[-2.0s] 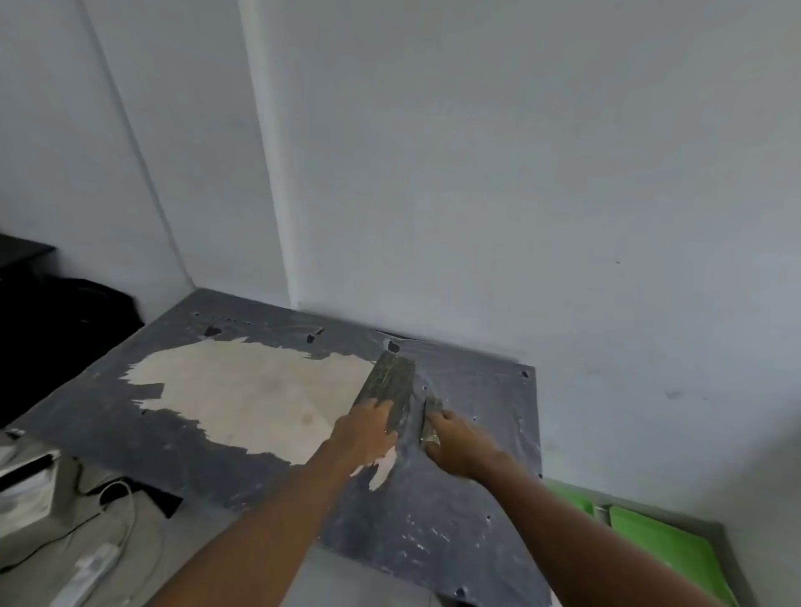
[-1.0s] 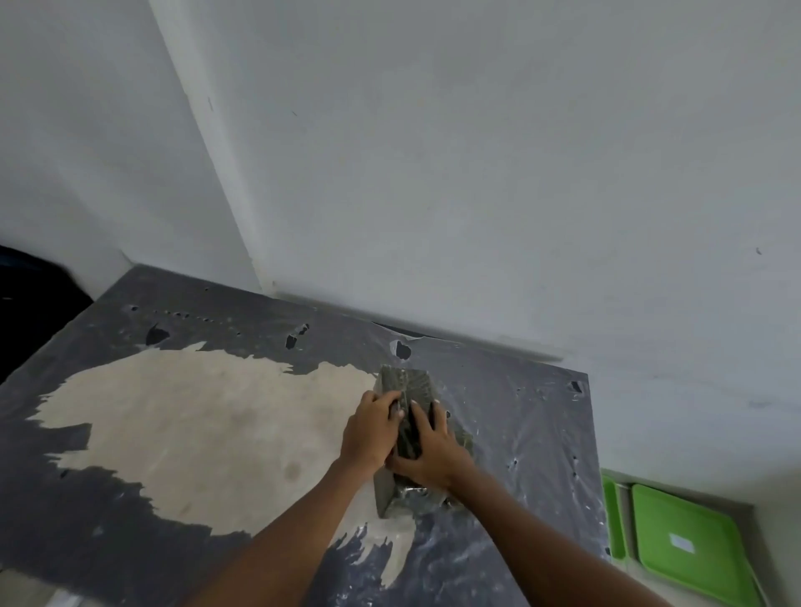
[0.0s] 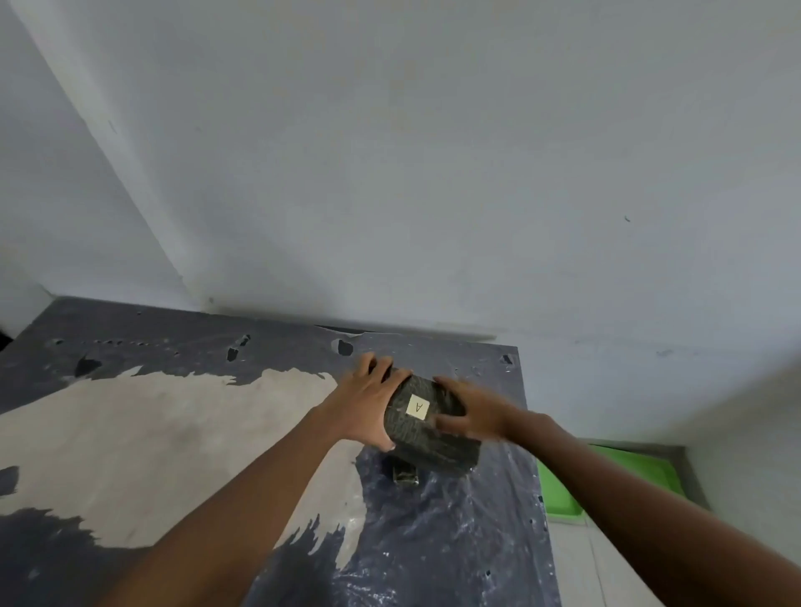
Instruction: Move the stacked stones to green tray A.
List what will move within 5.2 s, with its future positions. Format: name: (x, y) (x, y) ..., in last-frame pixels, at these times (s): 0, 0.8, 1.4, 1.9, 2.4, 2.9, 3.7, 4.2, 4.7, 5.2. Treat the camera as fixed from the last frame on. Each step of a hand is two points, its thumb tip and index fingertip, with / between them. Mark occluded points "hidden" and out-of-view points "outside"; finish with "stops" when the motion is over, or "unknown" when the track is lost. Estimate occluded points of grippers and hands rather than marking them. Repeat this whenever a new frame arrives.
large dark wrapped stone block labeled A: (428, 426) (456, 406) (467, 417) (451, 423) (452, 425) (508, 478) outside outside (718, 575) (598, 522)
left hand: (400, 448)/(405, 376) (451, 440)/(444, 416) (465, 477)/(428, 405) (452, 482)/(434, 399) (418, 460)/(432, 391) (488, 517)/(486, 425) outside/(620, 581) outside/(698, 567) outside/(681, 529) (597, 549)/(582, 496)
right hand: (430, 425)/(431, 386) (443, 427)/(482, 392) (501, 444)/(488, 403) (469, 453)/(468, 394) (470, 469)/(464, 398) (530, 530)/(516, 446) outside outside/(788, 593) outside/(741, 551) (621, 544)/(617, 508)

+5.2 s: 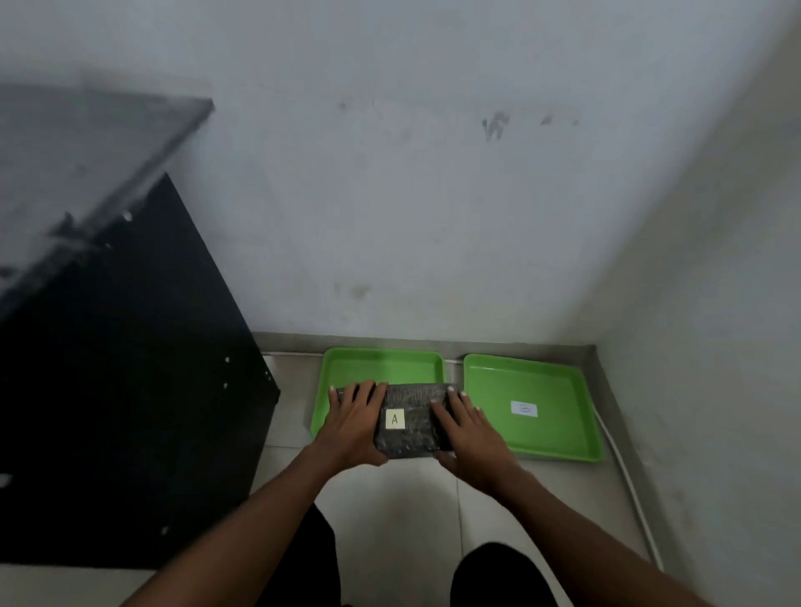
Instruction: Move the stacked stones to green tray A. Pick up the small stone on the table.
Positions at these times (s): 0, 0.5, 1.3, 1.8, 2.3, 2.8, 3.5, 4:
large dark wrapped stone block labeled A: (400, 421) (389, 415) (380, 365) (373, 365) (373, 364) (365, 356) stops
left hand: (391, 461)/(383, 384) (380, 448)/(375, 383) (371, 388)/(369, 341) (364, 383)/(369, 348) (364, 387)/(366, 352) (362, 394)/(366, 362) (58, 297)/(134, 204) outside
right hand: (433, 451)/(436, 397) (427, 441)/(429, 403) (413, 429)/(408, 404) (427, 447)/(402, 429) (412, 443)/(406, 421) (416, 416)/(419, 387) (306, 244)/(318, 171) outside

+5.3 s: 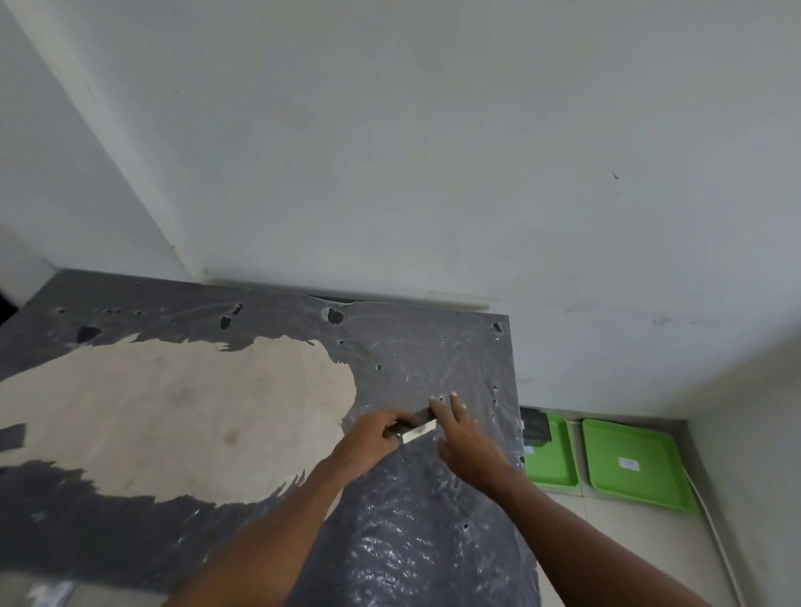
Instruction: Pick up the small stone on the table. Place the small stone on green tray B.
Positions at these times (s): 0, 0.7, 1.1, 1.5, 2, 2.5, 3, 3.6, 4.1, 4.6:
small dark wrapped stone bar labeled B: (414, 427) (455, 395) (454, 360) (454, 372) (478, 322) (522, 367) (685, 422) (788, 492) (662, 485) (639, 490)
left hand: (393, 439)/(417, 422) (437, 397)/(433, 379) (455, 378)/(438, 361) (456, 361)/(465, 350) (460, 315)/(462, 303) (507, 361)/(511, 351) (671, 422)/(671, 405) (764, 496)/(751, 462) (630, 488)/(631, 472) (610, 491)/(612, 478)
right hand: (447, 441)/(435, 398) (477, 413)/(478, 381) (463, 394)/(470, 368) (484, 379)/(470, 327) (503, 347)/(508, 305) (538, 395)/(535, 356) (713, 440)/(696, 405) outside/(794, 478) (674, 494)/(666, 477) (651, 497)/(642, 481)

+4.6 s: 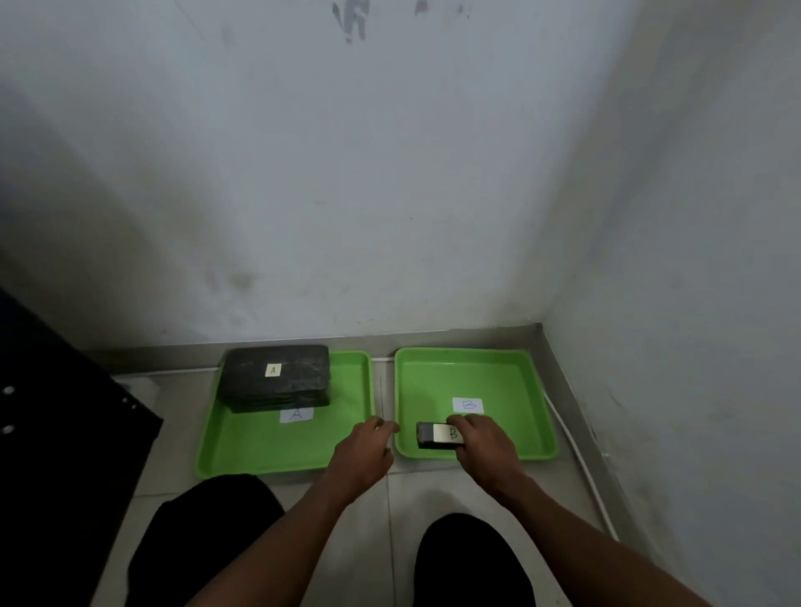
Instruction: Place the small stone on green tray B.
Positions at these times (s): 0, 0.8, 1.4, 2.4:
small dark wrapped stone bar labeled B: (444, 436) (447, 377) stops
left hand: (384, 448)/(396, 424) (411, 445)/(405, 399) (425, 451)/(401, 398) (419, 446)/(404, 400)
right hand: (464, 443)/(451, 418) (462, 384)/(452, 368) (454, 412)/(467, 395) (452, 415)/(459, 389)

